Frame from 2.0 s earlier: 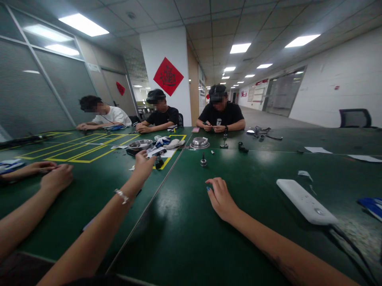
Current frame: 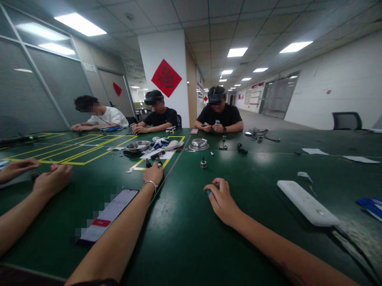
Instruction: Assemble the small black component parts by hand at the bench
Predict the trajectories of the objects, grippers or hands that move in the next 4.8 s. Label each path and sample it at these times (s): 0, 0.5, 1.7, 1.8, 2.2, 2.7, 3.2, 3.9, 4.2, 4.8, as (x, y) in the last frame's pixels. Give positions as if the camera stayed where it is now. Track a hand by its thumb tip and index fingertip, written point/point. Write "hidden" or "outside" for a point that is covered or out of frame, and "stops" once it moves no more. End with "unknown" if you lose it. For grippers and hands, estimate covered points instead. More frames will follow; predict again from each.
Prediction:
small black plastic component: (159, 164) (166, 170) (198, 190) (198, 192) (197, 189) (203, 194) (204, 193) (207, 194) (211, 191) (166, 176)
left hand: (160, 166)/(158, 166) (170, 170)/(167, 170) (201, 199)/(201, 182) (202, 194)/(197, 186) (201, 195)/(199, 180) (209, 204)/(210, 181) (209, 203)/(208, 179) (208, 203)/(210, 180) (209, 199)/(214, 184) (165, 173)/(167, 171)
right hand: (211, 194)/(205, 190) (210, 195)/(204, 191) (216, 198)/(210, 185) (217, 197)/(216, 184) (216, 200)/(207, 187) (210, 195)/(206, 189) (211, 195)/(208, 191) (206, 197)/(207, 192) (221, 181)/(218, 177) (219, 183)/(214, 180)

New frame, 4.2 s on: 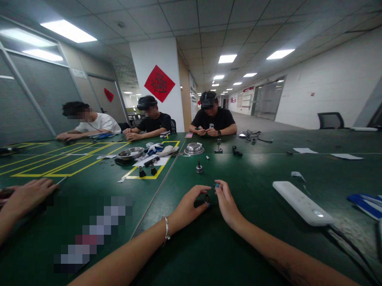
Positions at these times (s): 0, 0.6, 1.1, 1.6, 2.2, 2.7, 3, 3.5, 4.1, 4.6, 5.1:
small black plastic component: (208, 199) (161, 185) (153, 180) (145, 176) stops
small black plastic component: (153, 170) (153, 170) (153, 170) hidden hidden hidden hidden hidden (211, 191) (207, 202) (204, 200)
left hand: (207, 206)/(211, 191) (160, 182)/(162, 179) (152, 173)/(149, 167) (158, 165)/(159, 164) (166, 169)/(166, 169) (167, 171)/(164, 171) (166, 170)/(165, 170) (177, 175)/(174, 174) (209, 205)/(213, 182) (209, 211)/(211, 198) (201, 205)/(207, 197)
right hand: (218, 187)/(215, 183) (216, 189)/(211, 186) (214, 189)/(209, 189) (214, 190)/(208, 189) (213, 192)/(206, 191) (212, 195)/(206, 193) (211, 196)/(206, 193) (211, 198)/(205, 195) (212, 198)/(212, 183) (212, 198)/(207, 186) (217, 202)/(211, 191)

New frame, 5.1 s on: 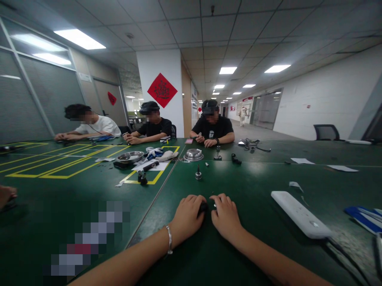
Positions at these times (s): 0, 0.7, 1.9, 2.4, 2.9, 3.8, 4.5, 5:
small black plastic component: (204, 207) (206, 207) (205, 208) (205, 209) (206, 207) (184, 194) (166, 182) (156, 175)
left hand: (200, 213)/(206, 205) (206, 214)/(208, 205) (207, 217)/(209, 195) (207, 217)/(210, 195) (206, 217)/(210, 196) (184, 197)/(188, 192) (155, 172)/(147, 162) (146, 179)/(143, 177)
right hand: (216, 210)/(210, 199) (213, 202)/(209, 195) (209, 206)/(205, 203) (210, 209)/(205, 206) (209, 208)/(207, 196) (213, 211)/(204, 199) (207, 224)/(194, 213) (207, 222)/(196, 214)

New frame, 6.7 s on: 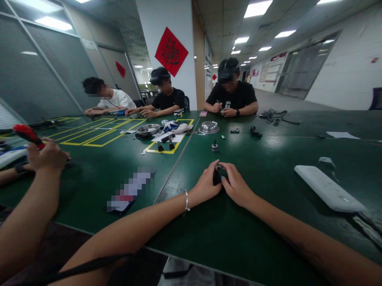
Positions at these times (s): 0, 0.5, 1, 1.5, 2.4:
left hand: (220, 184)/(219, 160) (216, 183)/(212, 156) (217, 182)/(215, 157) (217, 177)/(219, 163) (223, 177)/(221, 160)
right hand: (224, 178)/(218, 165) (223, 173)/(215, 168) (222, 177)/(214, 168) (231, 179)/(228, 177) (233, 171)/(229, 164)

